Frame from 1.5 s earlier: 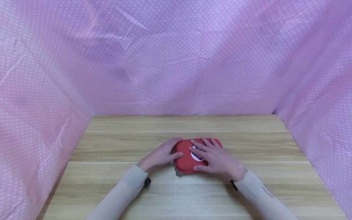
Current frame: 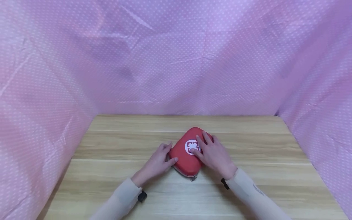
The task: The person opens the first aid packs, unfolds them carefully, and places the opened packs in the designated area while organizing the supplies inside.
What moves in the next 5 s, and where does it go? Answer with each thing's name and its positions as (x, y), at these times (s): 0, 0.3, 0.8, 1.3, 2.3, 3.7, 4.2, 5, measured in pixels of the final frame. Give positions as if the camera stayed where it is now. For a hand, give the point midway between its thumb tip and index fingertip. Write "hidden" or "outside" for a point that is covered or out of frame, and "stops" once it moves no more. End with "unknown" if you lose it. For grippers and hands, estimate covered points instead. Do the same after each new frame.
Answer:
red zippered first aid case: (192, 152) (193, 152) (196, 152) (196, 152) (196, 152) (203, 151) (206, 151) (212, 152)
left hand: (174, 153) (176, 160) (180, 168) (178, 160) (180, 150) (191, 140) (187, 149) (184, 154)
right hand: (194, 146) (191, 143) (188, 142) (188, 142) (195, 146) (205, 158) (220, 155) (241, 147)

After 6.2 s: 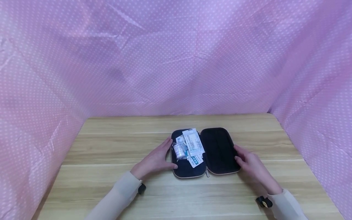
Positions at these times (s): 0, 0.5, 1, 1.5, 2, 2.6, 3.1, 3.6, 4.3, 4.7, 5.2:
long white flat packet: (194, 142) (194, 142) (194, 142) (194, 142) (193, 142) (198, 140) (207, 139) (215, 138) (227, 137) (231, 140) (227, 143)
right hand: (235, 153) (232, 147) (215, 140) (199, 141) (195, 141) (200, 140) (211, 139) (221, 139) (234, 137) (236, 140) (232, 141)

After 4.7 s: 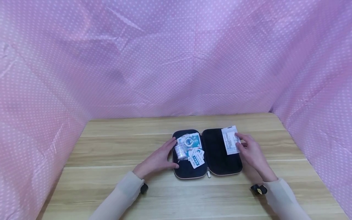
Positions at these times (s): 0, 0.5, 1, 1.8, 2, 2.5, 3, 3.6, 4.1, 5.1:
long white flat packet: (232, 140) (228, 143) (222, 144) (218, 144) (217, 143) (215, 143) (214, 143) (213, 143) (215, 139) (215, 139)
right hand: (237, 140) (233, 141) (228, 143) (224, 141) (224, 141) (222, 142) (221, 142) (221, 141) (219, 140) (198, 142)

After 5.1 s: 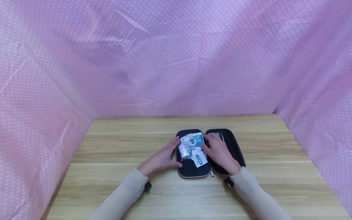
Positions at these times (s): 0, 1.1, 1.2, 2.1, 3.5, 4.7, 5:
teal and white packet: (197, 142) (200, 141) (201, 141) (210, 137) (235, 137) (233, 143) (233, 144)
right hand: (202, 141) (205, 138) (206, 138) (214, 135) (242, 135) (240, 139) (239, 140)

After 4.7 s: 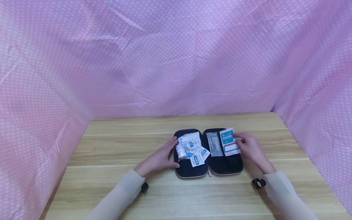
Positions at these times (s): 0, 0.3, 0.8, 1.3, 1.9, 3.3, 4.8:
teal and white packet: (230, 142) (230, 142) (228, 143) (226, 142) (226, 141) (217, 141) (213, 141)
right hand: (236, 138) (235, 138) (233, 141) (231, 139) (231, 139) (223, 140) (223, 138)

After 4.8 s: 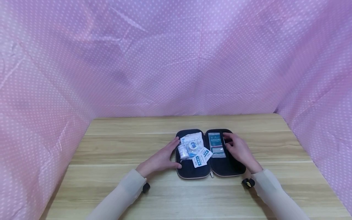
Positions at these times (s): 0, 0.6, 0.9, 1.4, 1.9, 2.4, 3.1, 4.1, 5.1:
small white and blue wipe sachet: (206, 154) (206, 154) (206, 154) (206, 154) (206, 154) (206, 154) (207, 154) (219, 153) (235, 156)
right hand: (225, 139) (224, 139) (226, 138) (222, 140) (214, 146) (207, 151) (206, 153) (222, 153) (239, 154)

